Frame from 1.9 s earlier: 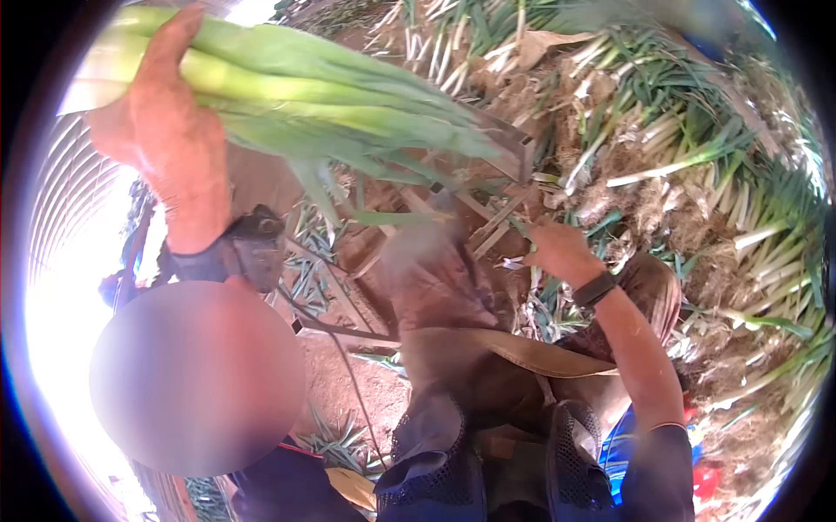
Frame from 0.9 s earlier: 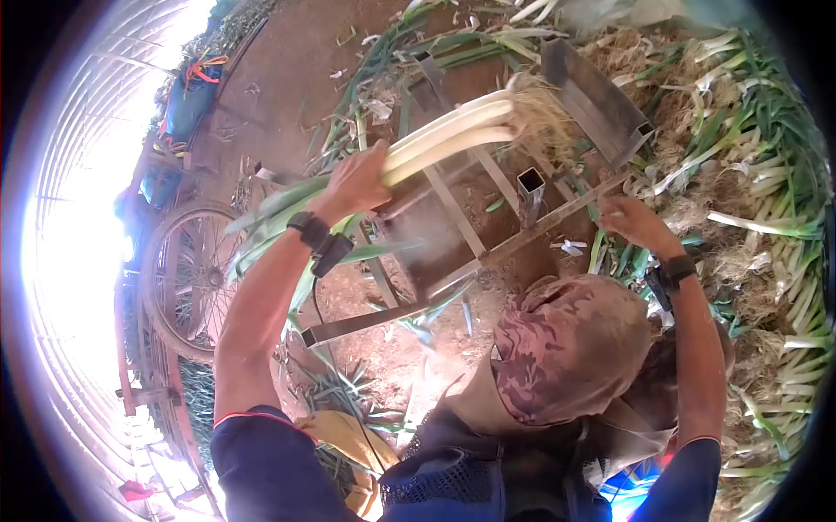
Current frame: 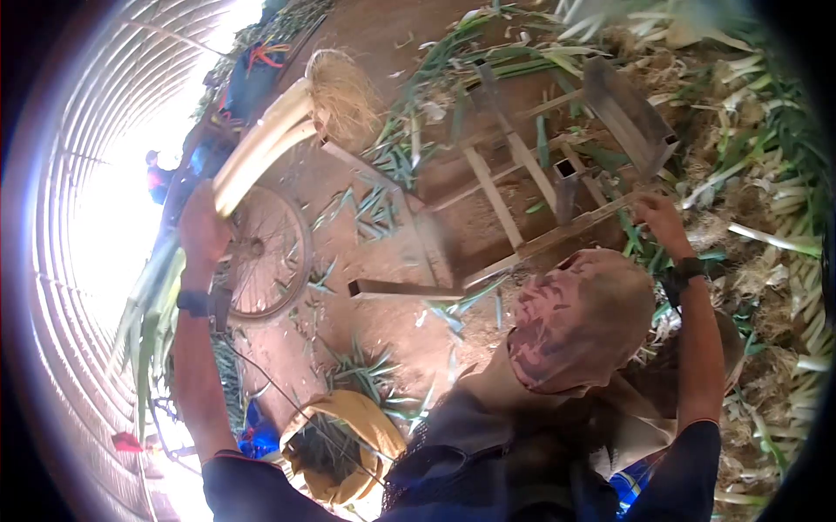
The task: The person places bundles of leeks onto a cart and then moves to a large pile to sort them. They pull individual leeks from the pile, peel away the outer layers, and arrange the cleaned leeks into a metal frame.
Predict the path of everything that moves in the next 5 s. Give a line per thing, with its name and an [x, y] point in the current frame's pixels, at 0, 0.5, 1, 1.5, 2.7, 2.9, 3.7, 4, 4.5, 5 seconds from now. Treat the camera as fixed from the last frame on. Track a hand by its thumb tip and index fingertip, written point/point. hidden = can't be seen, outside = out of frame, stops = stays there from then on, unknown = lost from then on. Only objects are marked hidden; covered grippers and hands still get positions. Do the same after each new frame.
bunch of four trimmed leeks: [209, 219] [487, 152] [522, 168] [532, 166] [539, 165] [533, 173] [527, 176] stops
scrap of white leek skin: hidden hidden hidden hidden hidden hidden [587, 134] [584, 132] [697, 31] hidden
left hand: [229, 201]/[215, 178] [500, 166]/[503, 134] [515, 170]/[514, 139] [516, 161]/[518, 145] [532, 190]/[528, 143] [533, 217]/[540, 158] stops
right hand: [636, 200]/[632, 198] [607, 182]/[606, 181] [573, 149]/[564, 153] [590, 142]/[586, 146] [587, 154]/[595, 174] [597, 120]/[606, 124] [596, 116]/[604, 121] [598, 122]/[599, 125] [689, 43]/[685, 35] [599, 127]/[598, 114]

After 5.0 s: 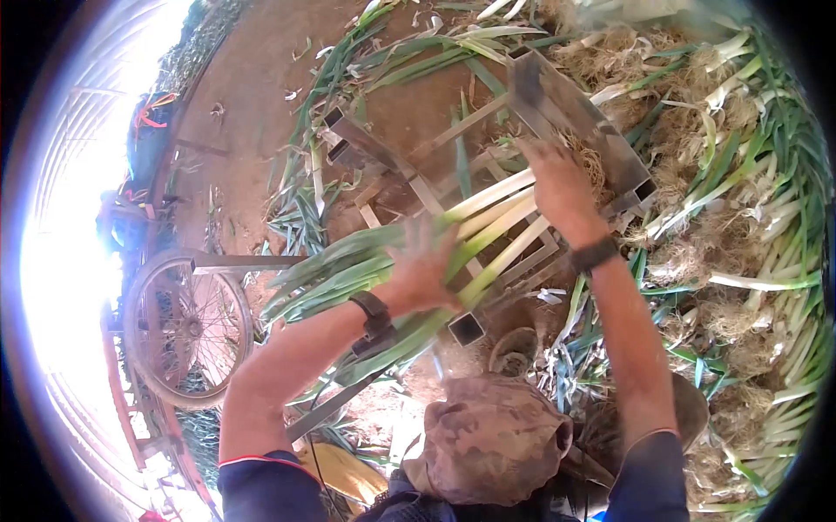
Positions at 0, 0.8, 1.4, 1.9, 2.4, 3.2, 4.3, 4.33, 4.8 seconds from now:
bunch of four trimmed leeks: [441, 251] [451, 264] [452, 262] [433, 265] [433, 259] [430, 239] [411, 207] [413, 198] [410, 195]
left hand: [453, 300]/[454, 218] [460, 302]/[469, 240] [457, 296]/[468, 235] [409, 301]/[426, 249] [329, 289]/[332, 249] [430, 202]/[427, 187] [429, 238]/[434, 192] [429, 238]/[435, 193] [417, 269]/[434, 227]
right hand: [536, 164]/[534, 142] [547, 181]/[551, 170] [590, 66]/[594, 59] [635, 231]/[634, 225] [535, 206]/[525, 204] [514, 177]/[512, 171] [497, 174]/[490, 166] [500, 187]/[496, 175] [713, 275]/[695, 257]

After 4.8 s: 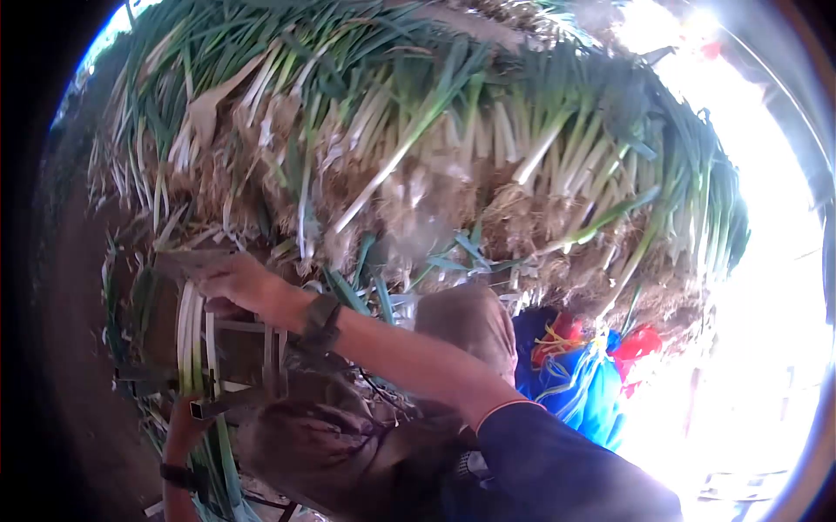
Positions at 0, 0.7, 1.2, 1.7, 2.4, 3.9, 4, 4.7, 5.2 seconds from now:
bunch of three thick leeks with bushy roots: [555, 130] [575, 125] [600, 120] [568, 121] [554, 127] [372, 485] outside outside [380, 493]
left hand: [209, 415]/[195, 388] [249, 479]/[230, 443] [377, 402]/[373, 365] [399, 334]/[397, 310] [413, 331]/[411, 305] [408, 409]/[390, 361] [412, 449]/[404, 390] [435, 442]/[422, 386] [398, 364]/[387, 347]
right hand: [203, 281]/[202, 283] [516, 161]/[539, 160] [589, 170]/[581, 164] [531, 178]/[527, 176] [513, 177]/[516, 175] [535, 357]/[467, 335] [548, 403]/[444, 317] [378, 457]/[320, 388] [379, 346]/[281, 153]

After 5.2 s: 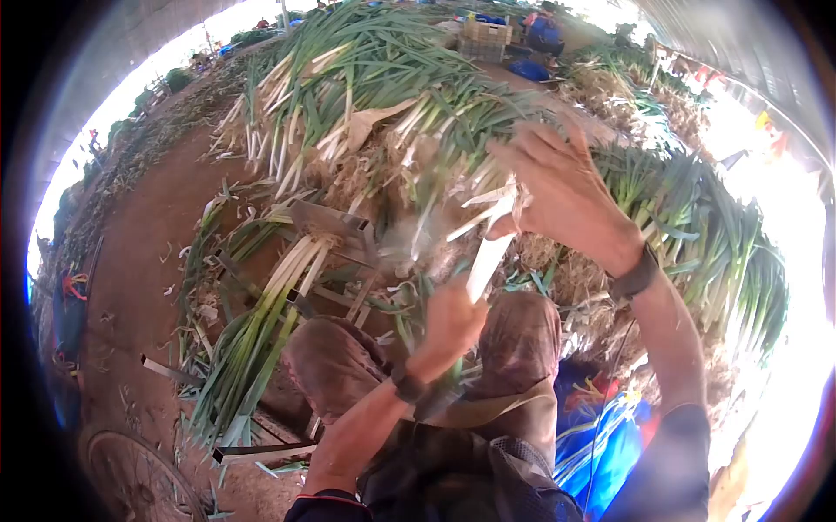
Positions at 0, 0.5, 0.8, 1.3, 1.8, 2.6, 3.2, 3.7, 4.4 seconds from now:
bunch of three thick leeks with bushy roots: [460, 307] [462, 330] [442, 322] [461, 324] [474, 305] [466, 262] [458, 260] [477, 276] [417, 249]
left hand: [480, 292]/[475, 283] [482, 323]/[481, 315] [457, 311]/[468, 286] [478, 314]/[486, 296] [496, 300]/[504, 274] [435, 228]/[431, 210] [464, 261]/[458, 248] [474, 239]/[483, 225] [449, 255]/[427, 215]
right hand: [497, 213]/[498, 127] [636, 110]/[634, 98] [560, 242]/[562, 186] [565, 148]/[558, 123] [537, 251]/[524, 188] [498, 152]/[482, 130] [485, 146]/[454, 160] [481, 187]/[468, 169] [447, 156]/[441, 143]

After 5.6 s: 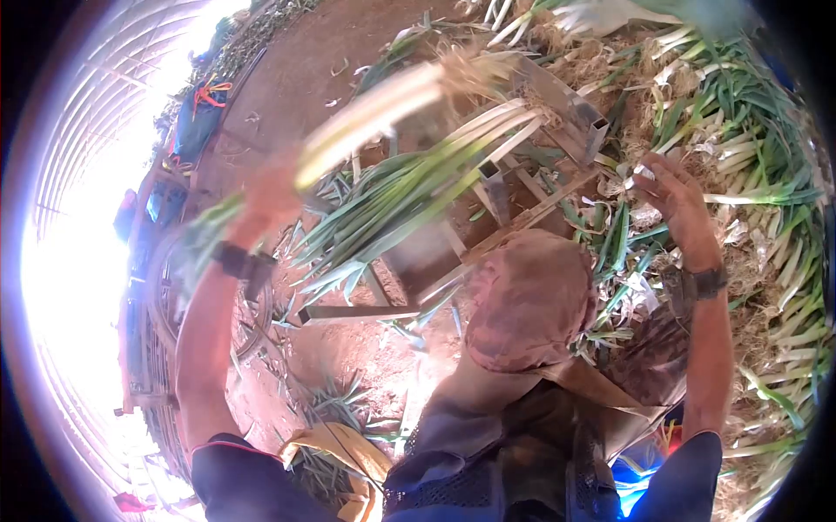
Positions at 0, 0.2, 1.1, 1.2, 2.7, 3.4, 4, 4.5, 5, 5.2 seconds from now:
bunch of three thick leeks with bushy roots: [290, 180] [400, 196] [470, 183] [466, 178] stops
bunch of three leafy leeks: hidden hidden hidden hidden [819, 335] [823, 307] [776, 246] [798, 261] [782, 275] [785, 286]
left hand: [289, 182]/[296, 140] [399, 205]/[406, 173] [485, 178]/[488, 154] [493, 180]/[479, 148] [528, 204]/[549, 153] [720, 336]/[731, 312] [742, 306]/[733, 301] [747, 333]/[745, 325] [743, 359]/[740, 351] [750, 354]/[745, 348]
right hand: [660, 163]/[648, 153] [661, 175]/[650, 171] [633, 189]/[629, 179] [630, 192]/[628, 179] [788, 327]/[808, 339] [789, 323]/[790, 318] [761, 355]/[765, 341] [769, 381]/[764, 389] [718, 379]/[742, 361] [716, 385]/[740, 365]

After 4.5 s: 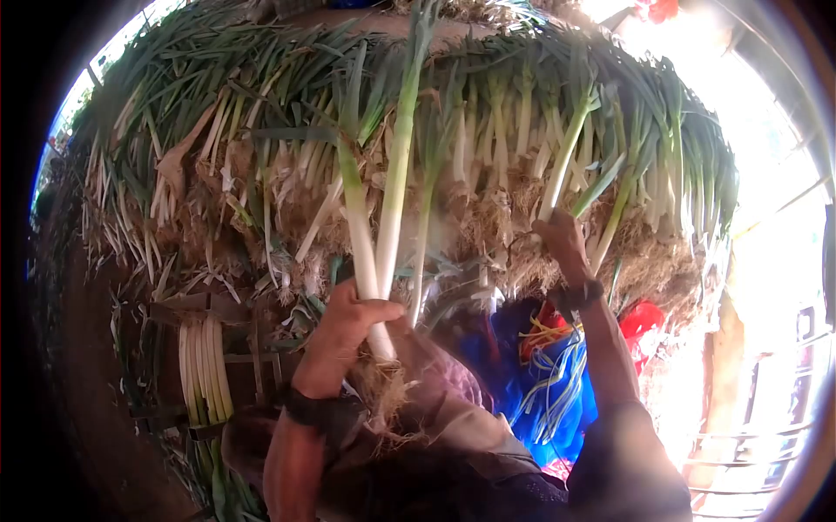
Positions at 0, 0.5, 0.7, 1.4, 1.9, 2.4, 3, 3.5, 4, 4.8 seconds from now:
bunch of three leafy leeks: [375, 176] [394, 194] [400, 201] [329, 268] [251, 358] [289, 411] [295, 422] [297, 441] [301, 441] [312, 453]
dry tan leek leaf: hidden hidden hidden hidden hidden hidden hidden [286, 291] [343, 214] hidden
left hand: [401, 303]/[399, 293] [449, 293]/[445, 285] [442, 288]/[443, 280] [381, 411]/[375, 354] [327, 488]/[306, 454] outside/[309, 507] outside outside outside outside
right hand: [528, 220]/[537, 226] [458, 327]/[456, 288] [450, 347]/[447, 306] [436, 263]/[427, 247] [341, 231]/[335, 198] [250, 352]/[268, 356] [281, 353]/[283, 330] [272, 246]/[278, 243] [276, 94]/[283, 81] [293, 356]/[290, 351]

